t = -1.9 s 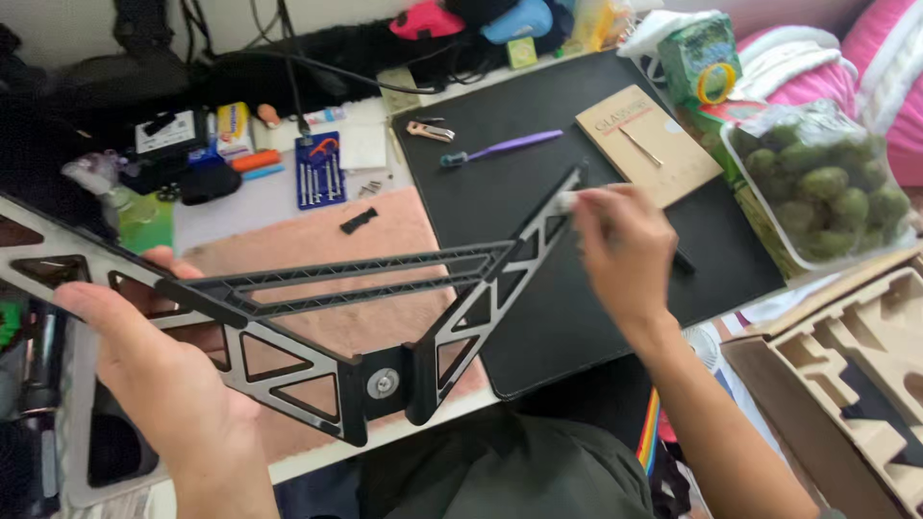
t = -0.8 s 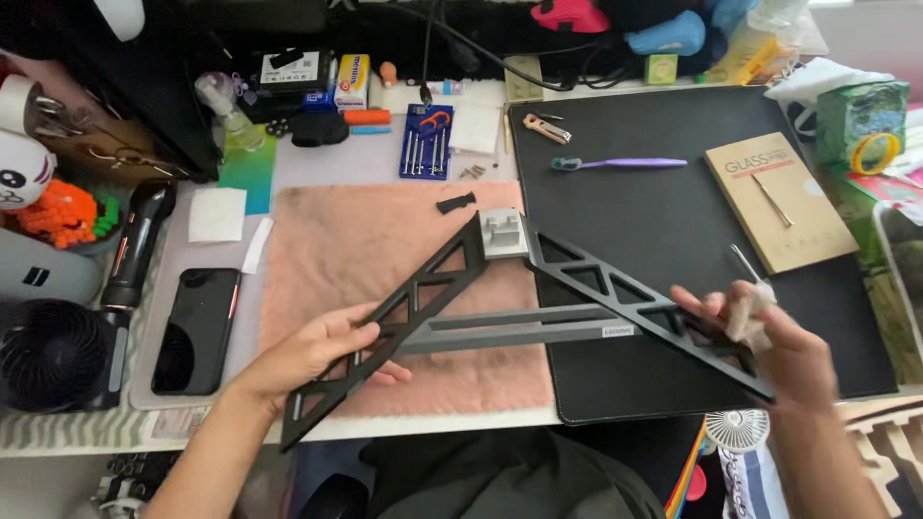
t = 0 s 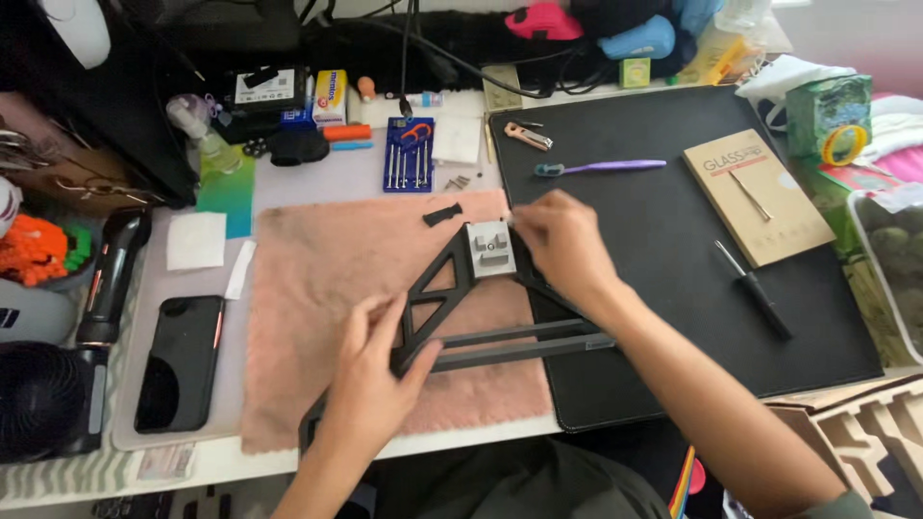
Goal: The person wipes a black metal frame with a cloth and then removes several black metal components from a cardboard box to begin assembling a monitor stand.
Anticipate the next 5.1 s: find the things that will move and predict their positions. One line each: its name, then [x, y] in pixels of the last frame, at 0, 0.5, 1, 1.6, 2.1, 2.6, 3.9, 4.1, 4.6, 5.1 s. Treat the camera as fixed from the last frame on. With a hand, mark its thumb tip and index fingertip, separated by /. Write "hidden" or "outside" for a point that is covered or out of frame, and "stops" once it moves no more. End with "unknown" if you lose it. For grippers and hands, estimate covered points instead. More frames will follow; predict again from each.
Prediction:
black V-shaped monitor stand base: [502, 326] [505, 328] [501, 331] [503, 330] [504, 327] [511, 331] [490, 326] [490, 325] [483, 323] [443, 328]
small crumpled white wipe: [509, 219] [531, 280] [621, 321] [702, 326] [538, 253] [688, 339] [561, 240] [518, 209] [497, 291] [459, 303]
left hand: [438, 346]/[404, 290] [459, 315]/[422, 278] [458, 317]/[428, 279] [455, 314]/[425, 276] [456, 308]/[427, 276] [456, 308]/[427, 275] [355, 406]/[322, 377] [355, 408]/[318, 381] [349, 408]/[316, 377] [341, 408]/[298, 391]
right hand: [515, 224]/[508, 213] [549, 285]/[538, 293] [636, 338]/[621, 339] [740, 323]/[688, 308] [578, 253]/[539, 257] [723, 344]/[683, 343] [583, 241]/[571, 234] [538, 205]/[529, 198] [526, 289]/[512, 281] [463, 252]/[450, 247]

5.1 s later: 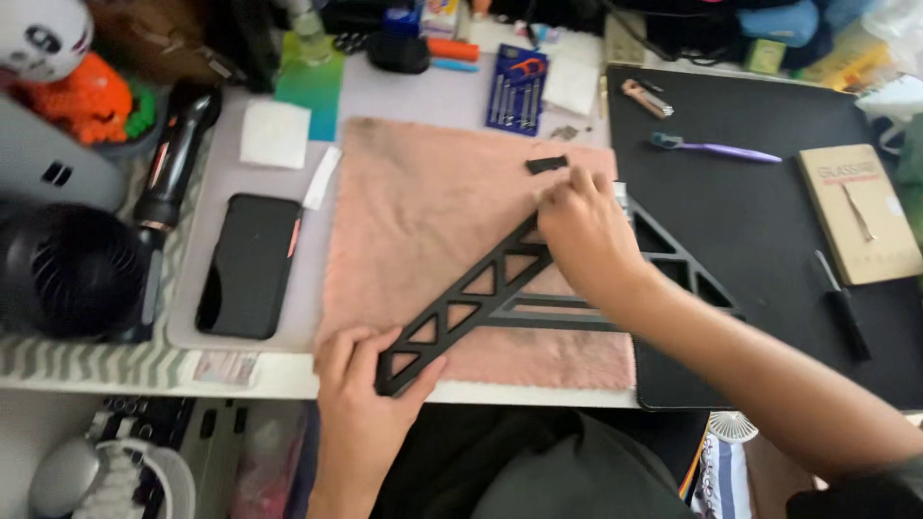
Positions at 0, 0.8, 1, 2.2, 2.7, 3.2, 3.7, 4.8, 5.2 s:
black V-shaped monitor stand base: [565, 296] [579, 306] [572, 309] [585, 314] [567, 315] [552, 318] [560, 315] [578, 311] [594, 305]
small crumpled white wipe: [576, 271] [508, 278] [415, 347] [466, 268] [430, 297] [403, 307] [398, 329] [399, 363] [399, 377]
left hand: [438, 357]/[397, 331] [395, 414]/[382, 318] [390, 415]/[374, 317] [389, 414]/[366, 325] [391, 419]/[367, 314] [388, 414]/[353, 305] [386, 407]/[354, 302] [388, 411]/[361, 306] [388, 438]/[389, 327]
right hand: [571, 218]/[558, 209] [525, 303]/[496, 286] [435, 384]/[403, 362] [498, 276]/[463, 270] [490, 282]/[449, 298] [459, 296]/[411, 311] [434, 317]/[389, 333] [375, 390]/[375, 388] [412, 436]/[390, 414]

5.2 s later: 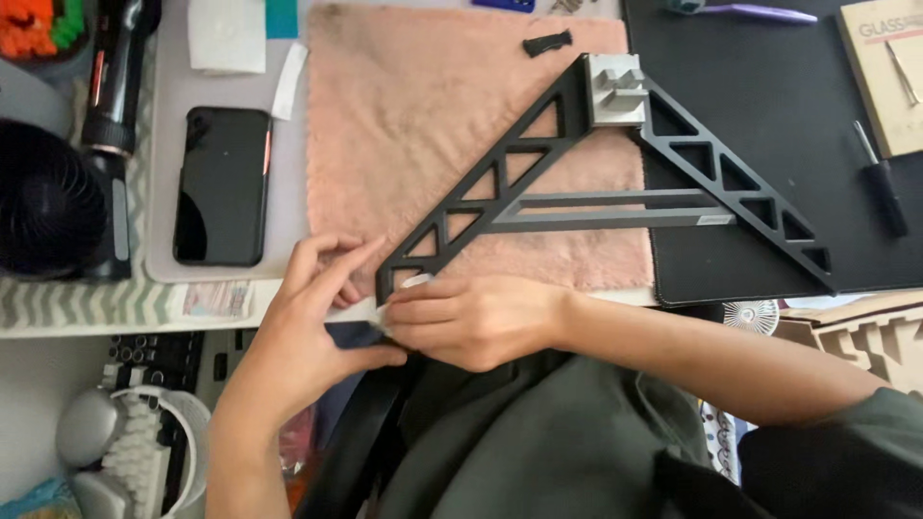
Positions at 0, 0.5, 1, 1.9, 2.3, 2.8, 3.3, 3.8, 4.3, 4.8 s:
black V-shaped monitor stand base: [613, 195] [646, 173] [643, 186] [622, 189] [624, 185] [627, 180] [635, 184] [631, 186] [617, 189] [613, 195]
small crumpled white wipe: [404, 293] [528, 180] [529, 200] [684, 204] [671, 197] [527, 204] [533, 202] [605, 125] [617, 153] [788, 204]
left hand: [400, 358]/[387, 242] [503, 237]/[478, 156] [508, 227]/[486, 163] [509, 225]/[483, 164] [511, 220]/[484, 161] [504, 221]/[482, 157] [505, 223]/[487, 160] [511, 221]/[488, 160] [510, 221]/[487, 162] [501, 224]/[479, 165]
right hand: [424, 350]/[398, 331] [538, 218]/[525, 188] [571, 220]/[560, 212] [750, 218]/[717, 221] [697, 197]/[685, 200] [575, 227]/[553, 226] [553, 200]/[538, 205] [626, 139]/[619, 134] [655, 155]/[631, 158] [813, 233]/[790, 214]

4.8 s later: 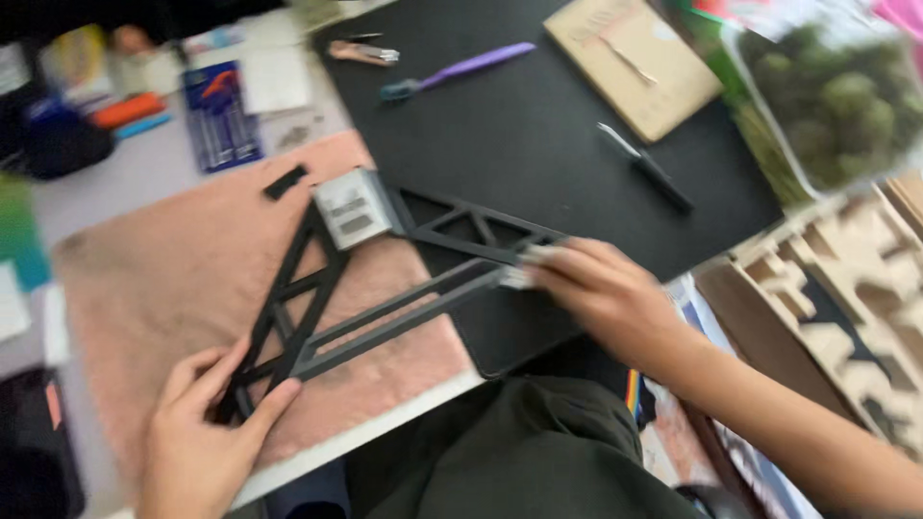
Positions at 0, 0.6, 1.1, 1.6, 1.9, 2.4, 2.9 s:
black V-shaped monitor stand base: [404, 293] [337, 316] [306, 330] [316, 328] [325, 324] [360, 299] [369, 302]
small crumpled white wipe: [519, 270] [278, 216] [288, 245] [288, 237] [302, 213] [326, 169] [376, 259]
left hand: [287, 384]/[246, 336] [270, 388]/[217, 351] [254, 386]/[198, 354] [254, 383]/[204, 353] [259, 384]/[206, 353] [269, 376]/[212, 343] [282, 370]/[227, 338]
right hand: [546, 293]/[529, 275] [316, 241]/[300, 234] [309, 247]/[301, 252] [288, 229]/[302, 235] [307, 231]/[321, 226] [331, 160]/[328, 160] [392, 260]/[386, 270]

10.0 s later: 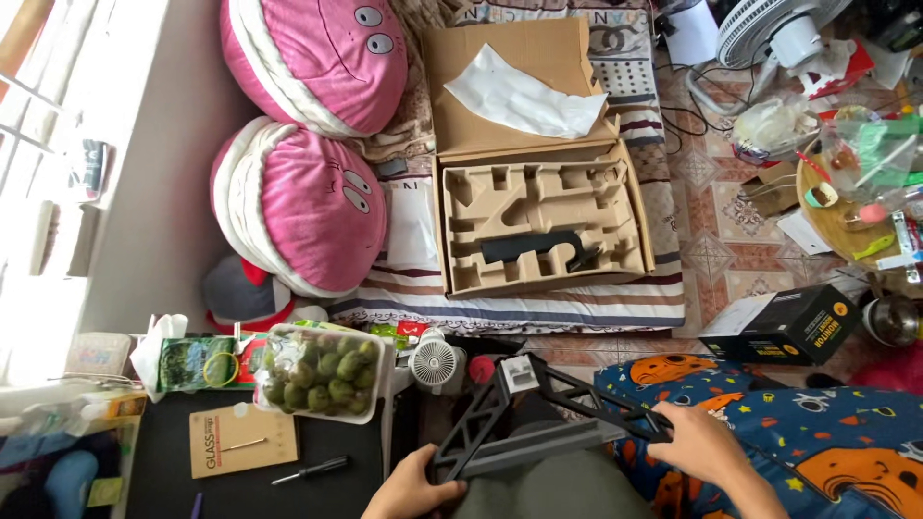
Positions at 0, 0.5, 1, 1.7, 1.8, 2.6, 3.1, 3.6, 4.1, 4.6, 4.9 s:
black V-shaped monitor stand base: [531, 425] [568, 359] [626, 314] [584, 244] [581, 240] [607, 191] [614, 185] [592, 186] [595, 177] [619, 178] [616, 171]
left hand: [466, 483]/[451, 468] [492, 413]/[471, 385] [578, 341]/[563, 336] [541, 270]/[534, 266] [538, 266]/[527, 256] [543, 200]/[535, 202] [525, 197]/[526, 205] [515, 233]/[507, 244] [516, 218]/[512, 230] [525, 171]/[527, 174] [520, 185]/[519, 192]
right hand: [651, 447]/[650, 409] [676, 386]/[673, 362] [703, 340]/[702, 332] [648, 249]/[646, 238] [644, 246]/[643, 244] [674, 173]/[676, 169] [662, 133]/[671, 130] [611, 116]/[618, 105] [618, 118]/[625, 105] [685, 133]/[691, 133] [679, 149]/[688, 138]

